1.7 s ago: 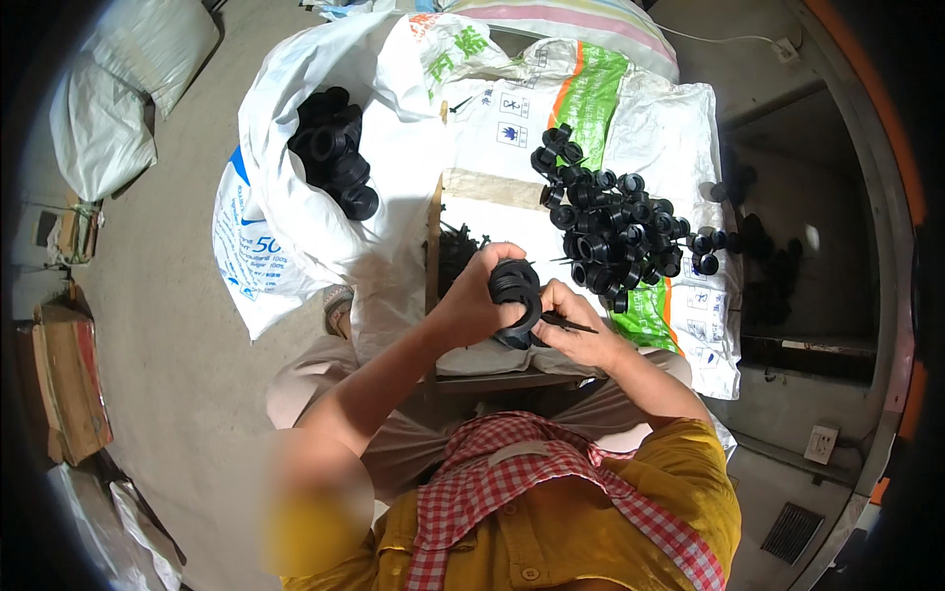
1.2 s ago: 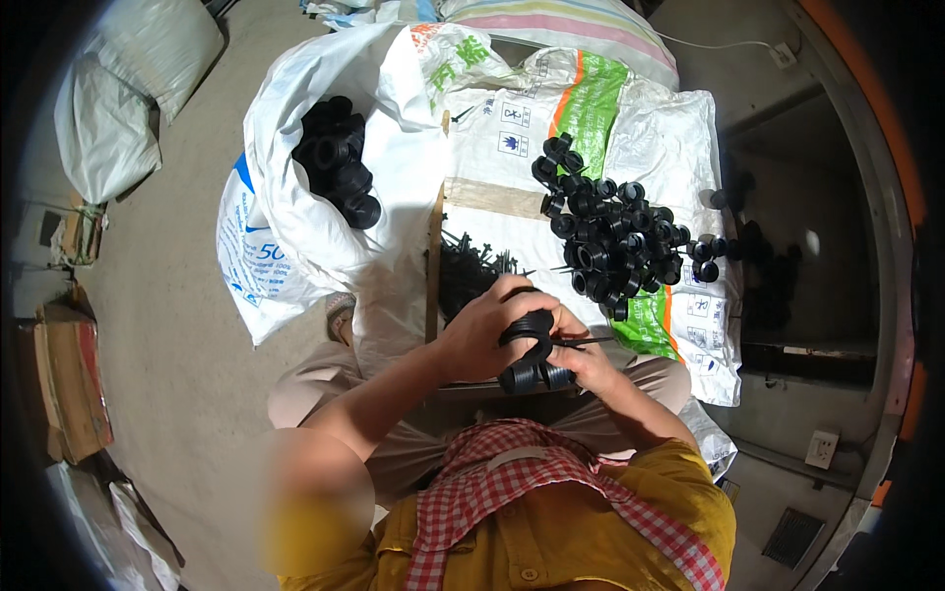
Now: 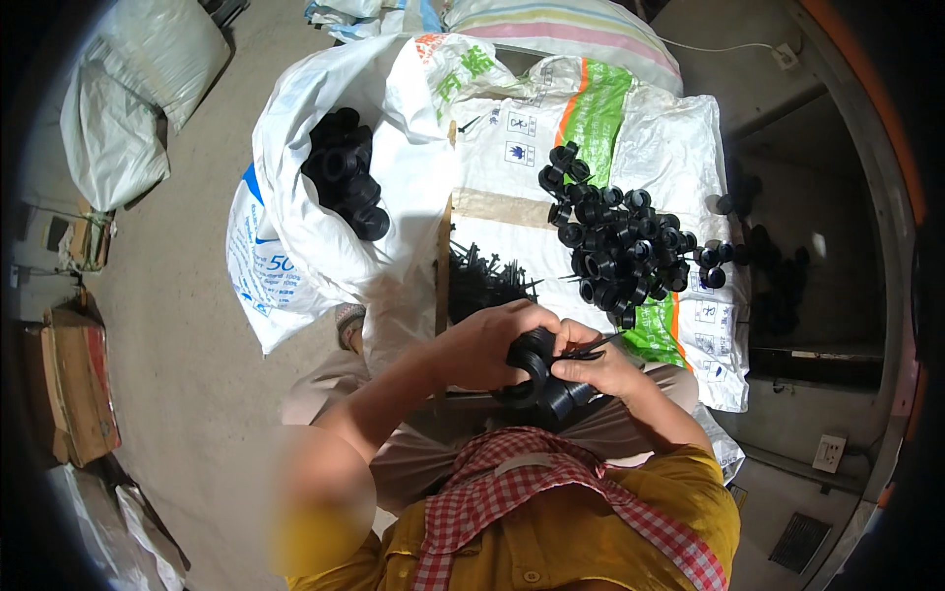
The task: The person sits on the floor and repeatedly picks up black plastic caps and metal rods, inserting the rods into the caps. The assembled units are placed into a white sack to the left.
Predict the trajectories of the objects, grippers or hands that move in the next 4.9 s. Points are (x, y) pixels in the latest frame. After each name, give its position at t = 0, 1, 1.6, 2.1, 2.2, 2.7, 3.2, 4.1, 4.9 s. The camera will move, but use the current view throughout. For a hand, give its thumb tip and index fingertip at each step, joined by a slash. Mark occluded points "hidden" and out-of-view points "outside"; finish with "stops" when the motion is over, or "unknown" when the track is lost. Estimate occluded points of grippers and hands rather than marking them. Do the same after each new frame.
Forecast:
black plastic cap: (532, 355) (511, 309) (528, 335) (493, 266) (425, 183) hidden hidden hidden hidden
black plastic cap: (563, 400) (535, 326) (534, 337) (504, 282) (442, 208) hidden hidden hidden hidden
thin black rod: (591, 347) (584, 332) (563, 282) (555, 362) (581, 330) hidden hidden hidden hidden
left hand: (525, 373)/(558, 332) (520, 319)/(532, 294) (530, 350)/(539, 311) (496, 309)/(513, 296) (436, 228)/(444, 196) (434, 280)/(419, 223) (417, 274)/(420, 264) (518, 350)/(528, 318) (535, 352)/(543, 315)
right hand: (551, 364)/(556, 356) (556, 305)/(546, 292) (543, 278)/(537, 307) (559, 323)/(558, 351) (556, 316)/(553, 334) (560, 223)/(569, 200) (549, 168)/(579, 161) (548, 368)/(571, 307) (550, 308)/(541, 304)

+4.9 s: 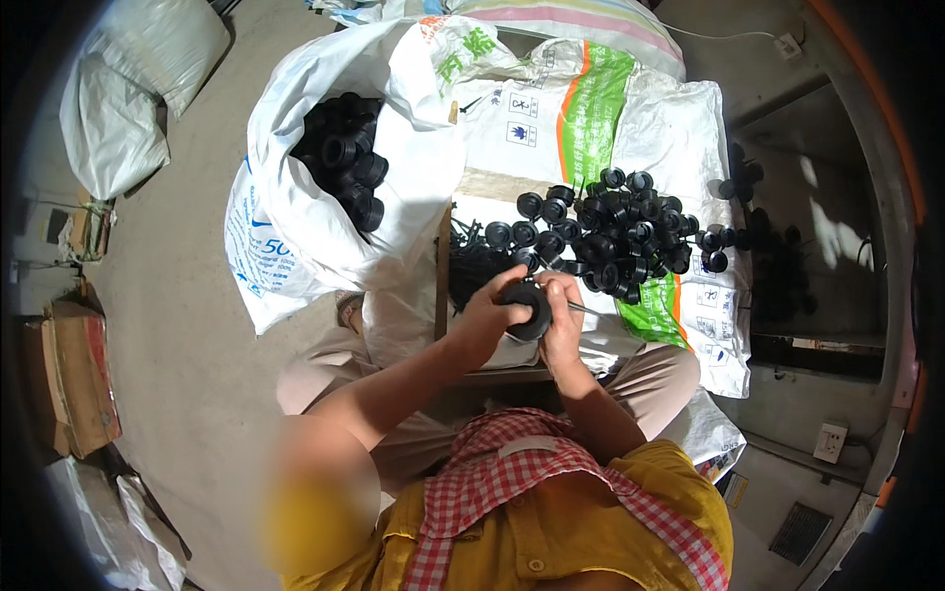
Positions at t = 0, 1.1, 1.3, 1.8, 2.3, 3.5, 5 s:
black plastic cap: hidden (509, 296) (515, 321) (516, 283) (425, 184) hidden hidden
left hand: (536, 326)/(544, 290) (531, 314)/(520, 298) (526, 338)/(520, 324) (518, 280)/(527, 260) (456, 221)/(463, 177) (515, 320)/(525, 306) (511, 286)/(508, 253)
right hand: (551, 284)/(542, 280) (563, 301)/(591, 269) (537, 340)/(538, 319) (590, 286)/(570, 293) (527, 289)/(546, 268) (540, 349)/(535, 350) (533, 288)/(539, 286)

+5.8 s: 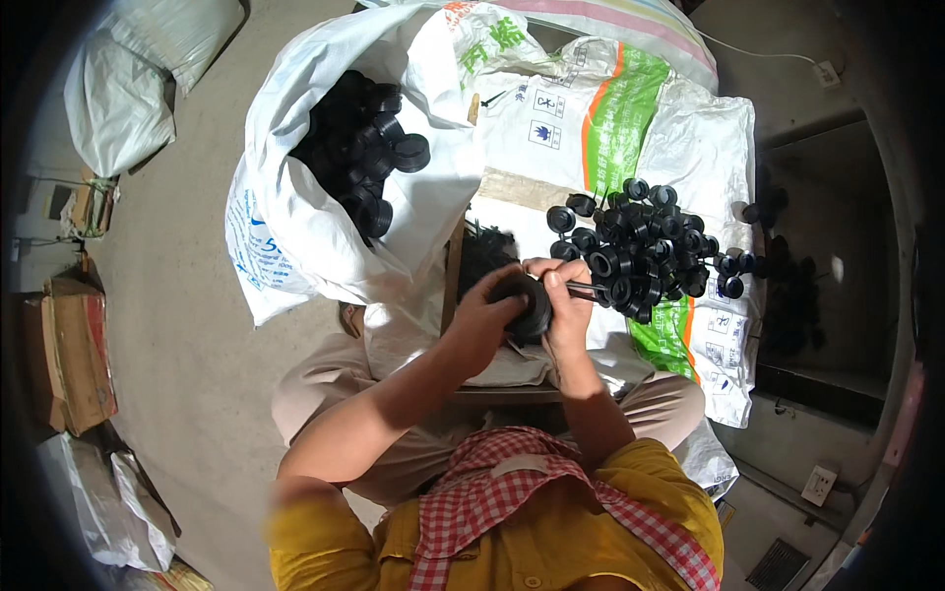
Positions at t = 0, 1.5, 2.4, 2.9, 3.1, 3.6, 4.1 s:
black plastic cap: hidden (540, 344) (534, 297) (463, 186) hidden hidden hidden
black plastic cap: hidden (581, 247) (581, 247) (581, 247) (578, 247) (552, 266) (548, 292)
left hand: (530, 306)/(530, 273) (536, 334)/(555, 326) (549, 334)/(545, 286) (469, 228)/(484, 192) (456, 214)/(441, 134) (539, 317)/(529, 242) (530, 303)/(517, 266)
right hand: (549, 276)/(553, 277) (599, 377)/(587, 375) (602, 249)/(589, 237) (515, 286)/(541, 245) (574, 260)/(596, 227) (594, 286)/(604, 266) (550, 337)/(554, 288)

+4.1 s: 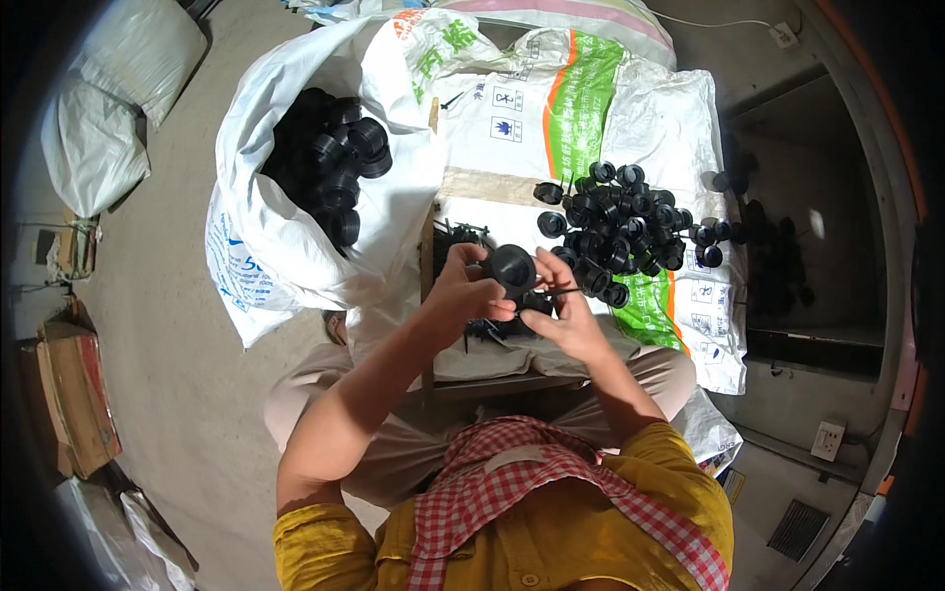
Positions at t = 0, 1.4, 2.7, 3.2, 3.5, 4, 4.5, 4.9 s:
black plastic cap: (509, 272) (493, 240) hidden hidden hidden hidden hidden hidden
black plastic cap: hidden hidden (494, 266) (498, 309) (463, 270) (445, 211) hidden hidden
black plastic cap: (548, 194) (548, 194) (548, 194) (548, 194) (548, 194) (548, 194) (553, 202) (506, 239)
thin black rod: (561, 291) (546, 270) hidden hidden hidden hidden hidden hidden
thin black rod: hidden hidden hidden (542, 326) (578, 312) hidden hidden hidden
left hand: (501, 289)/(486, 256) (497, 279)/(502, 254) (506, 284)/(491, 254) (498, 314)/(502, 301) (489, 308)/(507, 272) (443, 251)/(454, 205) (429, 230)/(436, 168) (485, 267)/(466, 226)
right hand: (526, 321)/(525, 273) (529, 276)/(513, 240) (492, 298)/(515, 225) (507, 339)/(519, 328) (589, 337)/(571, 348) (484, 259)/(496, 235) (558, 229)/(582, 206) (521, 264)/(531, 259)

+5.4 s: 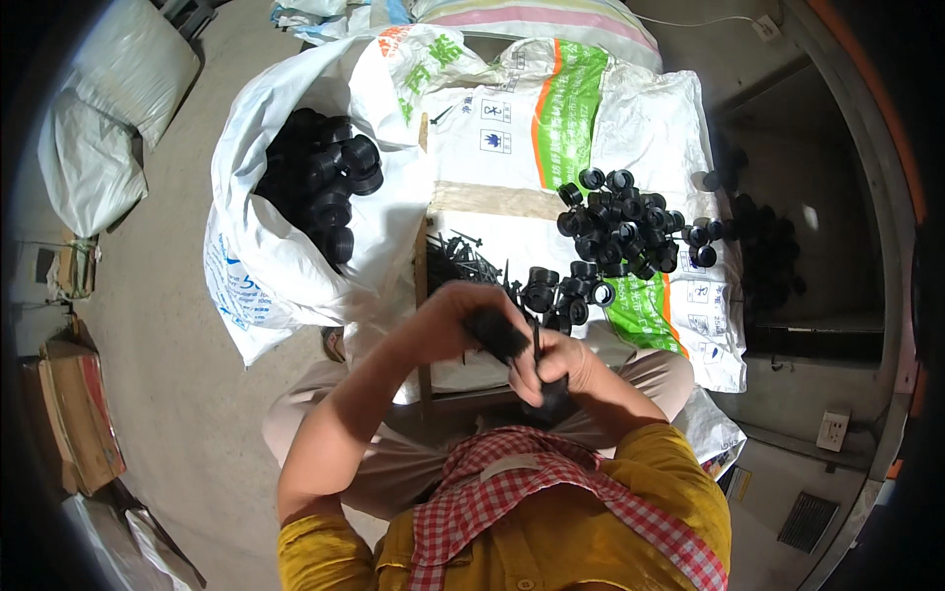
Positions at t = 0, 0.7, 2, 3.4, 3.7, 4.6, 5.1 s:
black plastic cap: (498, 334) (435, 219) hidden hidden hidden hidden hidden
black plastic cap: hidden hidden (473, 265) (453, 258) (477, 290) (493, 287) (498, 308)
thin black rod: hidden hidden hidden (505, 283) (527, 316) (575, 295) hidden
left hand: (491, 333)/(508, 309) (432, 248)/(445, 214) (488, 262)/(488, 248) (453, 263)/(440, 241) (476, 279)/(471, 271) (477, 304)/(484, 284) (495, 317)/(508, 282)
right hand: (544, 369)/(534, 376) (473, 290)/(486, 245) (507, 326)/(560, 220) (521, 306)/(525, 287) (506, 312)/(510, 278) (567, 289)/(518, 294) (523, 285)/(538, 291)

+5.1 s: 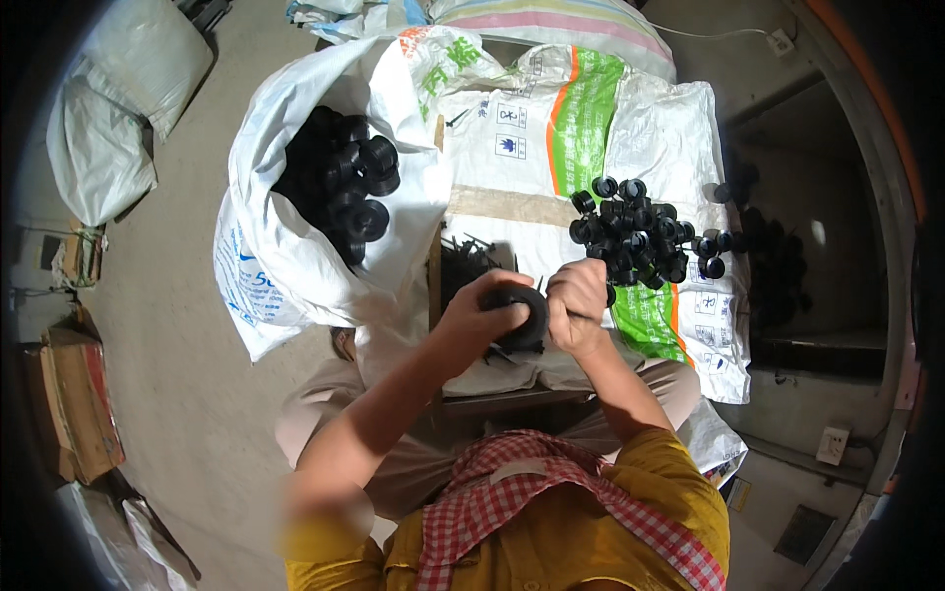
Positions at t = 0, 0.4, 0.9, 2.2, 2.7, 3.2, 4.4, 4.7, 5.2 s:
black plastic cap: (514, 315) (394, 176) hidden hidden hidden hidden hidden hidden hidden
black plastic cap: (507, 345) (507, 345) (496, 296) (522, 288) hidden hidden hidden hidden hidden
black plastic cap: hidden (580, 317) (581, 317) (581, 317) (570, 327) (506, 313) (403, 194) hidden hidden
black plastic cap: hidden hidden hidden (598, 276) (598, 276) (598, 276) (598, 276) (585, 287) (521, 280)
left hand: (511, 324)/(525, 289) (394, 213)/(403, 151) (501, 315)/(487, 262) (492, 307)/(521, 285) (487, 280)/(487, 221) (500, 322)/(500, 307) (375, 212)/(378, 147) (460, 267)/(470, 205) (509, 290)/(504, 261)
right hand: (540, 293)/(554, 299) (594, 289)/(588, 286) (517, 324)/(516, 312) (525, 284)/(528, 268) (576, 316)/(579, 309) (529, 340)/(536, 312) (523, 320)/(540, 254) (585, 302)/(595, 287) (544, 312)/(525, 270)

